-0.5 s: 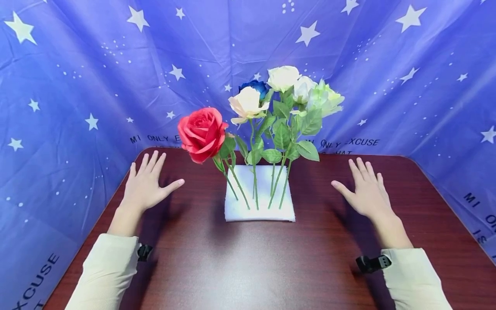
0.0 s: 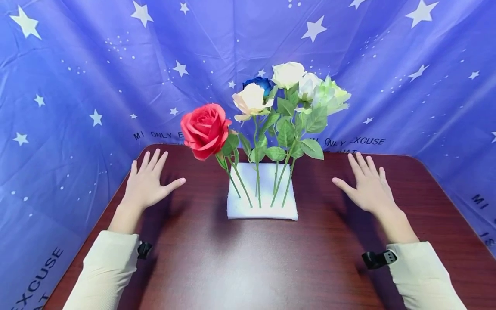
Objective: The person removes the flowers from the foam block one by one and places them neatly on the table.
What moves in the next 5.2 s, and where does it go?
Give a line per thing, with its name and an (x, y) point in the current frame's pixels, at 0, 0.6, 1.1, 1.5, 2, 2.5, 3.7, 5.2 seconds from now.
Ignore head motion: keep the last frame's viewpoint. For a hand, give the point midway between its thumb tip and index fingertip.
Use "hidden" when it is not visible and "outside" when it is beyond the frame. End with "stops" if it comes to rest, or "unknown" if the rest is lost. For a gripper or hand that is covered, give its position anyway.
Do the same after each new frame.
white foam block: (262, 191) (262, 191) (262, 191) (262, 191) (262, 191) (262, 191) (257, 191) (228, 189)
small white rose: (298, 143) (298, 143) (298, 143) (298, 143) (298, 143) (297, 144) (292, 144) (263, 142)
pale green rose: (298, 139) (298, 139) (298, 139) (298, 139) (298, 139) (298, 139) (289, 140) (250, 137)
left hand: (177, 165) (183, 170) (201, 174) (217, 181) (235, 194) (242, 199) (240, 196) (212, 194)
right hand: (346, 165) (339, 170) (325, 177) (311, 184) (297, 197) (289, 200) (280, 203) (249, 201)

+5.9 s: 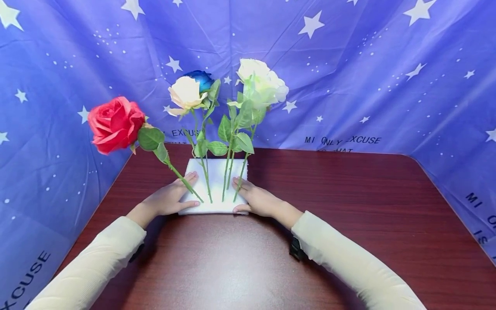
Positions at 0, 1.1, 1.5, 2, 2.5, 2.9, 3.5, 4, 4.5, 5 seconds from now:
right hand: (236, 197) (232, 192) (234, 192) (248, 178) (251, 162) (250, 158) (250, 159) (249, 157) (242, 159) (243, 159)

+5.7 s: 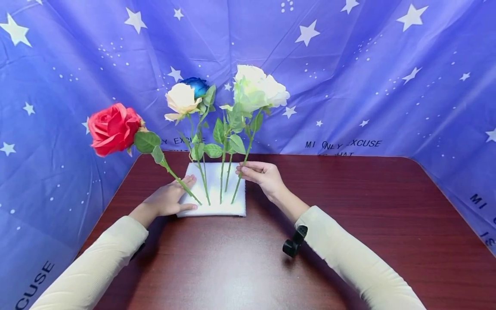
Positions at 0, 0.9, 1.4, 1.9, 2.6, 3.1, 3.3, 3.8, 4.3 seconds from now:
small white rose: (253, 140) (274, 139) (277, 141) (279, 147) (299, 155) (321, 159) (327, 162) (341, 167) (357, 172)
right hand: (244, 168) (256, 161) (266, 164) (277, 172) (298, 182) (319, 185) (326, 187) (344, 191) (362, 196)

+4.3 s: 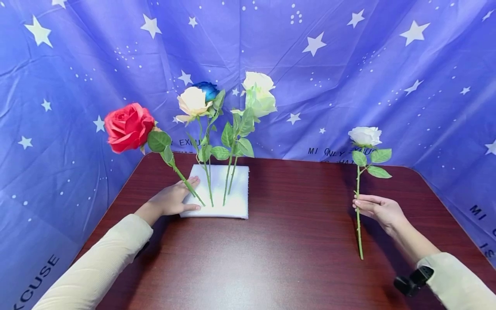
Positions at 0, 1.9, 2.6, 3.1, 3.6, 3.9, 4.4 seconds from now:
small white rose: (359, 178) (371, 200) stops
right hand: (363, 201) (380, 213) unknown

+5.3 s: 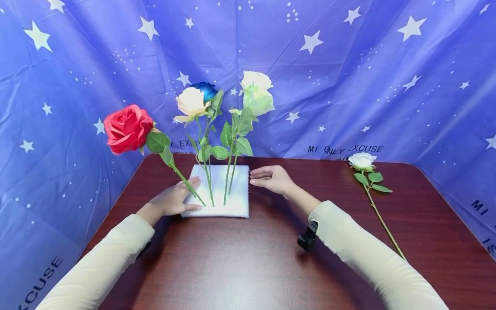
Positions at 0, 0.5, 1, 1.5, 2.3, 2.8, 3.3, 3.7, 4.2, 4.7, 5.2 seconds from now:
pale green rose: (234, 141) (234, 141) (234, 141) (234, 141) (234, 141) (234, 140) (236, 142) (239, 143) (243, 144) (242, 143) (248, 144)
right hand: (254, 178) (249, 184) (246, 183) (242, 182) (233, 176) (231, 173) (228, 174) (230, 173) (232, 172) stops

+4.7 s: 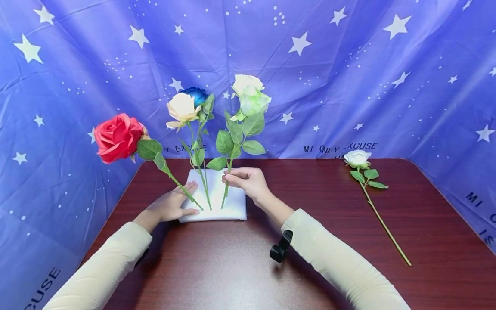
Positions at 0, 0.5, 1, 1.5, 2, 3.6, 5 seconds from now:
pale green rose: (236, 146) (242, 146) (244, 144) (246, 143) (257, 141) (299, 147) (341, 162)
right hand: (228, 176) (230, 176) (234, 174) (234, 173) (248, 169) (296, 175) (345, 184)

